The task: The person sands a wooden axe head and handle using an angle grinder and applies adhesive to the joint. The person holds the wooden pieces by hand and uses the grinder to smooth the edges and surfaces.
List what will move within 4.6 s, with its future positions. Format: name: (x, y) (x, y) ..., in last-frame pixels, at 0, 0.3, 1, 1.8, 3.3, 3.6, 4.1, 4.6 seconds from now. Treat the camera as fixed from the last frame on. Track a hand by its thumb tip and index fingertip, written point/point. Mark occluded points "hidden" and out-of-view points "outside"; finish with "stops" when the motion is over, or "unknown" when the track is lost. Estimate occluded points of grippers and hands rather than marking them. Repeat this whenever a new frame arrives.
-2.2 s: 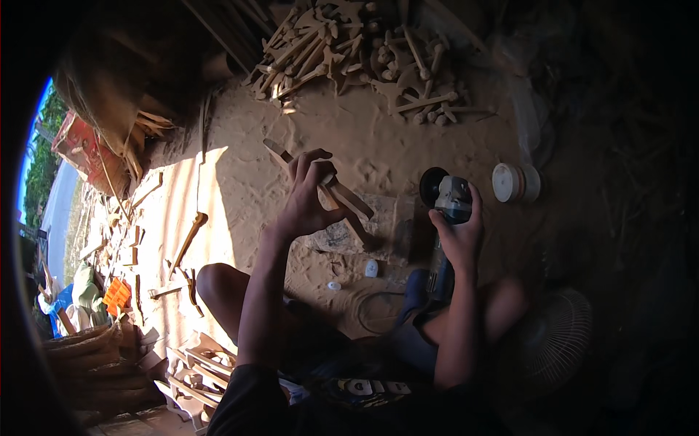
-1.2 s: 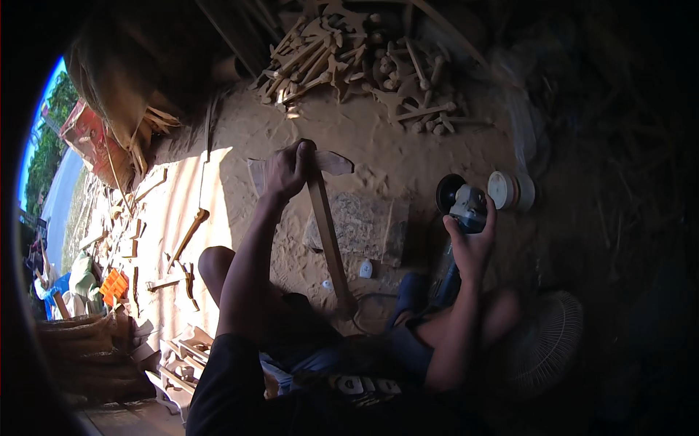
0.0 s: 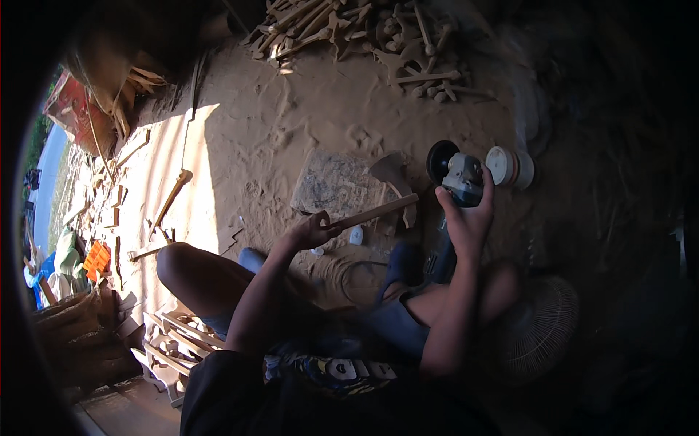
wooden axe: (384, 207) (376, 216) (379, 206) (362, 213) (364, 206) (378, 203) (386, 202) (353, 168)
angle grinder: (460, 194) (419, 197) (337, 227) (378, 215) (410, 203) (431, 195) (455, 201) (471, 191)
left hand: (336, 235)/(328, 224) (308, 221)/(320, 231) (299, 220)/(311, 234) (300, 224)/(305, 237) (296, 216)/(304, 227) (300, 216)/(306, 226) (327, 238)/(332, 220) (291, 210)/(301, 217)
right hand: (442, 190)/(479, 167) (402, 201)/(433, 168) (337, 238)/(337, 201) (374, 227)/(386, 192) (406, 209)/(430, 183) (422, 204)/(445, 180) (458, 182)/(479, 177) (492, 184)/(469, 170)

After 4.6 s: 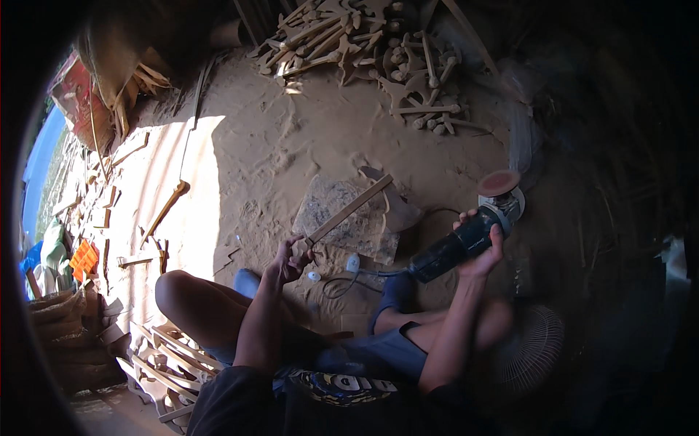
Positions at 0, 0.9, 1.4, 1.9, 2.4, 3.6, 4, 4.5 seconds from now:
wooden axe: (363, 199) (370, 214) (370, 209) (366, 207) (356, 218) (355, 217) (348, 213) (357, 211)
angle grinder: (477, 231) (336, 243) (348, 232) (345, 233) (390, 196) (393, 190) (410, 184) (487, 237)
left hand: (300, 236)/(309, 244) (307, 250)/(319, 261) (303, 250)/(313, 263) (304, 247)/(311, 261) (301, 247)/(308, 259) (292, 249)/(301, 259) (296, 273)/(291, 270) (337, 253)/(333, 255)
right hand: (497, 226)/(477, 212) (337, 256)/(342, 221) (348, 246)/(359, 212) (348, 245)/(357, 213) (386, 205)/(402, 180) (391, 204)/(405, 182) (405, 194)/(425, 180) (493, 216)/(490, 209)

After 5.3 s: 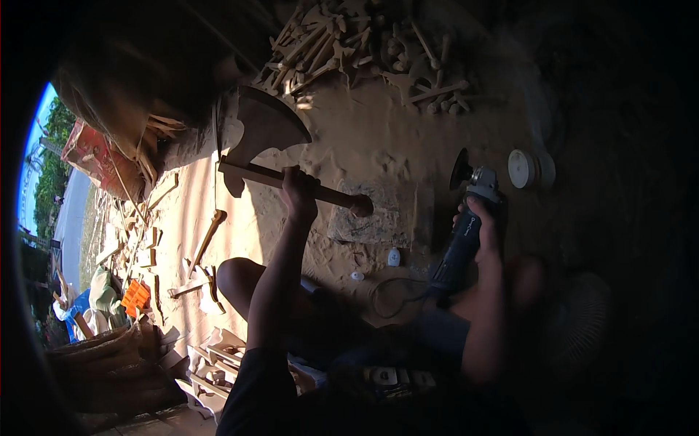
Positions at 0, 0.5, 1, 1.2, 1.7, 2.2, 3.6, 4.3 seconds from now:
wooden axe: (265, 174) (287, 216) (293, 209) (295, 209) (304, 205) (306, 203) (291, 199) (283, 211)
angle grinder: (472, 216) (398, 240) (390, 240) (390, 239) (394, 238) (394, 241) (393, 237) (409, 240)
left hand: (298, 164)/(295, 171) (304, 207)/(306, 210) (315, 202)/(314, 206) (317, 203)/(316, 206) (325, 198)/(325, 204) (326, 196)/(328, 202) (310, 200)/(308, 203) (297, 203)/(301, 208)
right hand: (469, 200)/(469, 195) (386, 250)/(409, 221) (381, 248)/(400, 219) (383, 248)/(402, 218) (384, 247)/(404, 220) (386, 250)/(404, 221) (385, 246)/(404, 219) (401, 233)/(415, 218)

